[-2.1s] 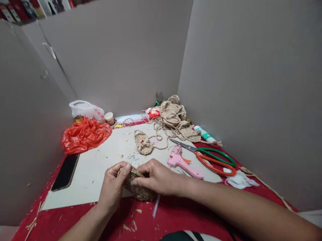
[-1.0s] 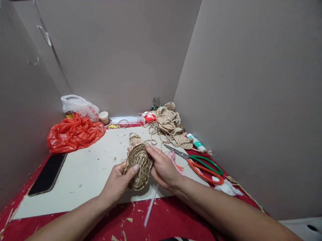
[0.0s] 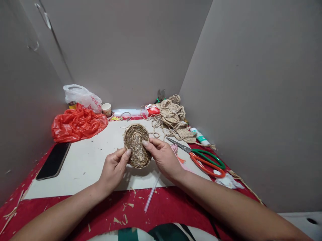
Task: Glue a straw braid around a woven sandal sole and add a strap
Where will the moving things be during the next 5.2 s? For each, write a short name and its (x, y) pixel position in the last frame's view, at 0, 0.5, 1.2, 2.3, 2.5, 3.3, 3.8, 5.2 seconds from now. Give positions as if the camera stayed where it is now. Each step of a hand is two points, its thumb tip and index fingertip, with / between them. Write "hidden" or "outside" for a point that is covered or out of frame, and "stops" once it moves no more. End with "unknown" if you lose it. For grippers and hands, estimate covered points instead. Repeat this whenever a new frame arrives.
oval woven straw sole: (137, 146) (141, 147) (140, 149) (139, 158) (140, 156) (138, 160) (133, 154) (133, 160)
left hand: (132, 153)/(130, 165) (132, 152)/(132, 156) (133, 153)/(132, 158) (138, 154)/(142, 158) (138, 154)/(143, 157) (145, 160)/(138, 148) (136, 154)/(140, 157) (138, 160)/(144, 156)
right hand: (142, 144)/(142, 149) (143, 143)/(138, 144) (142, 143)/(136, 145) (138, 147)/(127, 151) (139, 152)/(125, 151) unknown

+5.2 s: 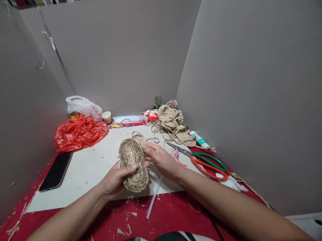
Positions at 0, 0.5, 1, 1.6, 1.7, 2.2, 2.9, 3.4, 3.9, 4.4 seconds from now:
oval woven straw sole: (134, 165) (141, 176) (142, 178) (136, 168) (138, 167) (140, 165) (139, 164) (139, 170) (139, 178) (137, 174)
left hand: (138, 165)/(144, 162) (148, 179)/(156, 175) (150, 178)/(155, 174) (145, 170)/(147, 166) (142, 167)/(144, 164) (136, 160)/(136, 165) (132, 156)/(132, 160) (134, 159)/(132, 163) (131, 156)/(133, 153) (129, 158)/(132, 153)
right hand: (142, 144)/(135, 147) (139, 151)/(130, 152) (139, 153)/(129, 155) (138, 158)/(133, 159) (137, 157)/(137, 164) (137, 159)/(138, 156) (137, 155)/(136, 156) (135, 163)/(135, 163) (133, 171)/(133, 170) (133, 170)/(133, 174)

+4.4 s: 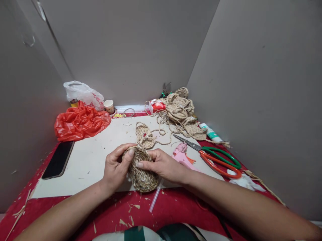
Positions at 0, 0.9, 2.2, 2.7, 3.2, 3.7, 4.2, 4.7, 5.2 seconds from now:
oval woven straw sole: (142, 169) (145, 148) (156, 139) (127, 144) (141, 163) (146, 169) (120, 144) (124, 153) (124, 153)
left hand: (132, 152)/(136, 147) (144, 157)/(149, 159) (145, 157)/(141, 143) (126, 141)/(138, 142) (142, 161)/(157, 168) (150, 166)/(161, 169) (126, 140)/(125, 139) (129, 146)/(127, 150) (145, 164)/(140, 165)
right hand: (137, 166)/(137, 169) (146, 143)/(143, 144) (145, 144)/(140, 138) (143, 149)/(143, 128) (147, 143)/(140, 151) (150, 141)/(138, 144) (143, 147)/(143, 139) (138, 163)/(136, 145) (144, 166)/(139, 133)

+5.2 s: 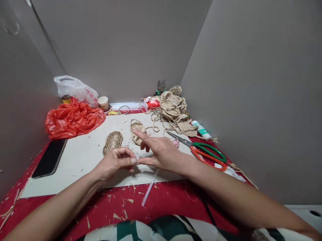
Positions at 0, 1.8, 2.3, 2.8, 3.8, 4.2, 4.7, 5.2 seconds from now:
oval woven straw sole: (113, 145) (113, 145) (113, 145) (113, 145) (113, 148) (110, 153) (109, 157) (109, 148)
woven straw sandal with red bead: (138, 132) (138, 132) (140, 132) (150, 121) stops
right hand: (137, 162)/(133, 130) (146, 142)/(140, 132) (145, 144)/(139, 135) (141, 132)/(138, 124) (118, 138)/(122, 144) (119, 141)/(120, 144) (113, 134)/(108, 142) (112, 131)/(112, 134)

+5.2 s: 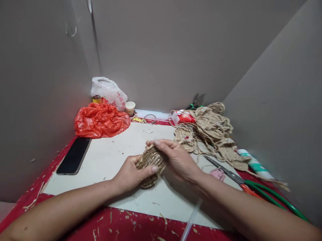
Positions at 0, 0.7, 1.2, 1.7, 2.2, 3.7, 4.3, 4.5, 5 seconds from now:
oval woven straw sole: (150, 165) (149, 159) (160, 156) (157, 160) (155, 157) (157, 160) (165, 158) (158, 166) (141, 157)
left hand: (158, 168)/(156, 168) (152, 158)/(153, 160) (150, 157)/(147, 152) (148, 159)/(151, 156) (146, 155)/(147, 154) (151, 161)/(153, 162) (149, 154)/(155, 159) (152, 157)/(161, 160) (143, 146)/(157, 155)
right hand: (153, 143)/(149, 146) (156, 147)/(149, 150) (165, 142)/(158, 144) (155, 147)/(149, 148) (152, 145)/(146, 145) (172, 162)/(163, 172) (179, 155)/(167, 159) (174, 162)/(162, 164) (168, 164)/(154, 171)

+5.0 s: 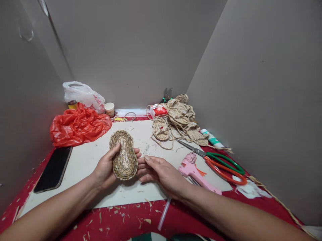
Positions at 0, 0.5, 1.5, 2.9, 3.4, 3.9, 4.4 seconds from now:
oval woven straw sole: (123, 155) (121, 157) (130, 170) stops
left hand: (122, 145)/(135, 150) (124, 147)/(131, 147) (126, 147)/(126, 142) (118, 153)/(120, 143) (121, 158)/(126, 147) (122, 159)/(127, 149) (122, 160)/(129, 152)
right hand: (143, 155)/(134, 165) (144, 154)/(137, 163) (143, 183)/(153, 190) (201, 217)/outside (187, 166)/(186, 172) (202, 118)/(200, 120) (180, 113)/(182, 109)

